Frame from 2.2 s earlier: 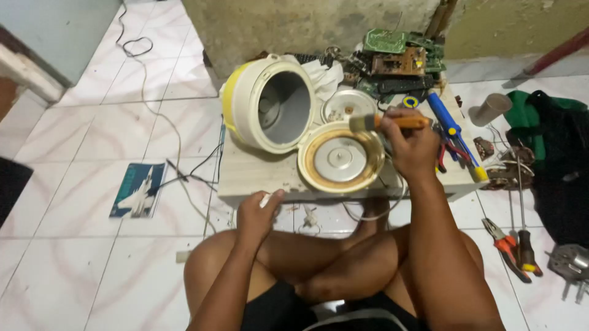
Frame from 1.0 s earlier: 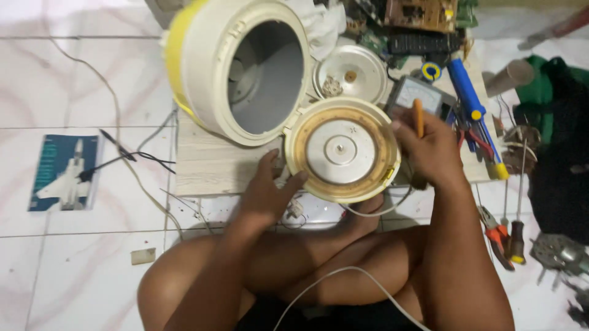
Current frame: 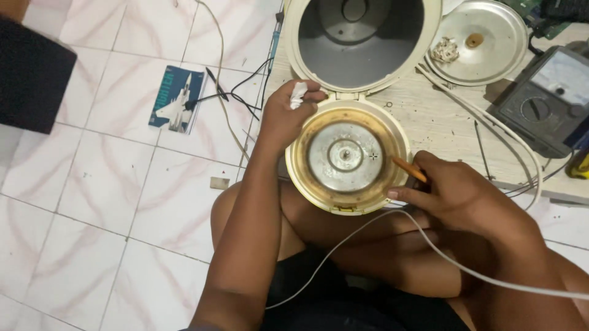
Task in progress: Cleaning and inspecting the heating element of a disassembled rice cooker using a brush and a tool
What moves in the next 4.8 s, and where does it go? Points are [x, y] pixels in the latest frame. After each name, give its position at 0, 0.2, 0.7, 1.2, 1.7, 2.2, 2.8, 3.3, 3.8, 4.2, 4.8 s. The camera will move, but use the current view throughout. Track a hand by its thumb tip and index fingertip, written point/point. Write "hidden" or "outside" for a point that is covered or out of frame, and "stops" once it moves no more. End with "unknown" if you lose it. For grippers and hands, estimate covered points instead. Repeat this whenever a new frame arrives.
orange-handled paintbrush: [419, 175] [453, 150] [416, 166] [393, 177] [346, 183] [356, 152] [494, 115] [463, 119] [425, 118] stops
small crumpled white tissue: [298, 95] [286, 96] [274, 133] [273, 122] [278, 118] [275, 117] [304, 150] [323, 190] [289, 139] [264, 136] [264, 175]
thin metal pick tool: [481, 150] [481, 150] [481, 150] [481, 150] [481, 150] [481, 150] [481, 150] [481, 150] [481, 150] [467, 155] [558, 201]
left hand: [312, 108]/[318, 89] [303, 100]/[307, 89] [293, 125]/[300, 126] [300, 123]/[294, 114] [298, 116]/[294, 110] [295, 112]/[293, 109] [324, 152]/[328, 145] [333, 203]/[340, 190] [312, 137]/[314, 131] [280, 126]/[280, 126] [283, 167]/[285, 170]
right hand: [391, 193]/[414, 187] [445, 149]/[439, 156] [421, 172]/[419, 169] [400, 178]/[404, 189] [360, 194]/[346, 186] [362, 164]/[355, 153] [506, 112]/[505, 110] [460, 136]/[457, 124] [487, 133]/[493, 122] [474, 162]/[482, 154] [495, 178]/[496, 161]

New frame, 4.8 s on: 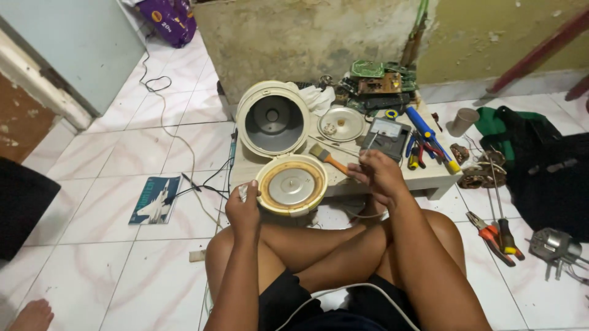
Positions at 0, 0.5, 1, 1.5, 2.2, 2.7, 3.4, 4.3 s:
small crumpled white tissue: [243, 192] [251, 193] [255, 188] [259, 183] [296, 180] [317, 187] [311, 187] [309, 186]
thin metal pick tool: [370, 144] [350, 150] [333, 155] [320, 160] [321, 164] [322, 166] [315, 168] [314, 168]
left hand: [254, 183]/[256, 187] [264, 185]/[264, 186] [264, 181]/[263, 181] [270, 175]/[268, 173] [298, 181]/[298, 179] [317, 192]/[311, 191] [311, 195]/[305, 190] [308, 192]/[304, 188]
right hand: [360, 158]/[359, 153] [351, 153]/[351, 150] [344, 161]/[344, 160] [329, 173]/[325, 172] [327, 176]/[324, 173] [329, 177]/[328, 174] [322, 182]/[324, 177] [322, 182]/[323, 178]

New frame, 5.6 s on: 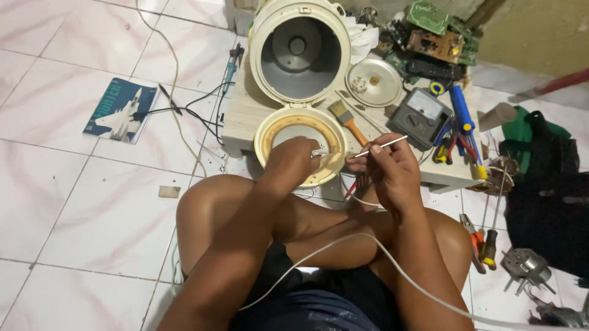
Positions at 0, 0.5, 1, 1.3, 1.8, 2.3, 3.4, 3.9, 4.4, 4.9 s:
yellow and cream rice cooker with hinged lid: [299, 92] [299, 92] [291, 93] [282, 90] [286, 91] stops
thin metal pick tool: [380, 146] [376, 144] [353, 145] [355, 142] [351, 144] [347, 146] [343, 150] [343, 152] stops
left hand: [320, 160]/[319, 154] [318, 159]/[319, 152] [314, 155]/[319, 155] [309, 153]/[307, 159] [309, 154]/[311, 158] [309, 153]/[312, 157] [311, 155]/[310, 159] [310, 160]/[310, 164] stops
right hand: [375, 147]/[378, 140] [371, 145]/[373, 140] [344, 148]/[346, 144] [343, 147]/[343, 146] [340, 147]/[341, 147] [338, 148]/[339, 146] [332, 157]/[334, 154] stops

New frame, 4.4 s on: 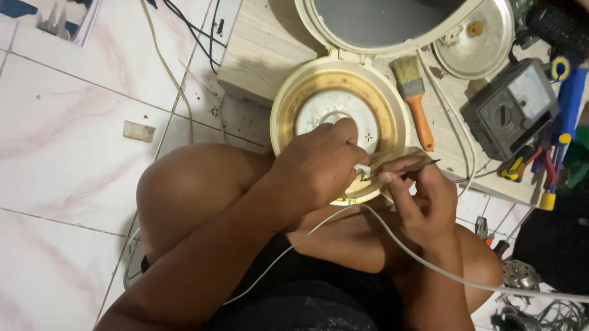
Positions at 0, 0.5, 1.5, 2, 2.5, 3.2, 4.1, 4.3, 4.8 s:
thin metal pick tool: [403, 170] [407, 171] [426, 154] [425, 154] [423, 160] [420, 159] [423, 152] stops
left hand: [356, 166]/[353, 167] [358, 164]/[351, 166] [356, 165]/[360, 167] [352, 167]/[356, 169] [351, 170]/[354, 171] [346, 167]/[366, 168] [354, 166]/[359, 169] stops
right hand: [385, 173]/[390, 167] [386, 174]/[392, 168] [410, 155]/[412, 151] [408, 152]/[410, 151] [405, 164]/[407, 159] [402, 164]/[403, 164] [406, 152]/[408, 148] [412, 148]/[415, 142] [405, 156]/[408, 151]

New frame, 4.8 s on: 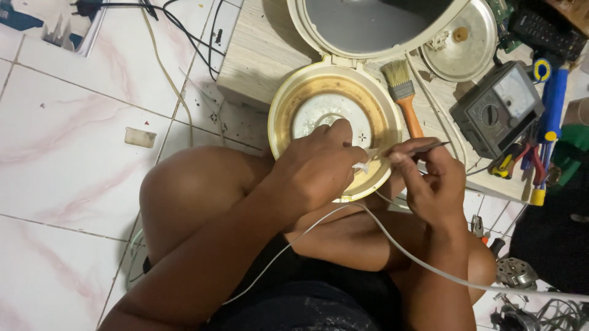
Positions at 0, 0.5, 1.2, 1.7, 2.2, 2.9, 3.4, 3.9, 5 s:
yellow and cream rice cooker with hinged lid: [346, 55] [346, 55] [351, 50] [348, 50] [351, 39] stops
small crumpled white tissue: [360, 166] [360, 167] [364, 163] [384, 153] [367, 148] [358, 143] stops
thin metal pick tool: [411, 152] [407, 155] [417, 147] [414, 148] [414, 136] [414, 126] [407, 132] stops
left hand: [348, 163]/[355, 165] [349, 165]/[353, 166] [352, 159]/[357, 159] [371, 159]/[377, 138] [359, 152]/[354, 147] [357, 151]/[358, 141] [354, 150]/[358, 134] stops
right hand: [397, 154]/[400, 150] [391, 161]/[393, 157] [399, 144]/[400, 137] [394, 145]/[398, 139] [399, 135]/[396, 132] [393, 135]/[397, 131] [392, 142]/[390, 136] [387, 146]/[387, 140] [389, 141]/[388, 134]

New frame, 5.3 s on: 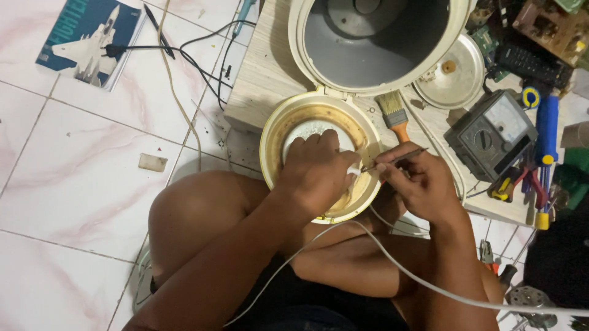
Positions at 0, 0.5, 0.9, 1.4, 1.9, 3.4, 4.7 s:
thin metal pick tool: [395, 160] [397, 161] [394, 176] [400, 174] [402, 168] [396, 169] [397, 173]
right hand: [381, 168]/[380, 161] [379, 169]/[379, 162] [378, 178]/[391, 183] [381, 181]/[385, 181] [382, 177]/[388, 173] [377, 177]/[382, 172] [372, 185]/[375, 180]

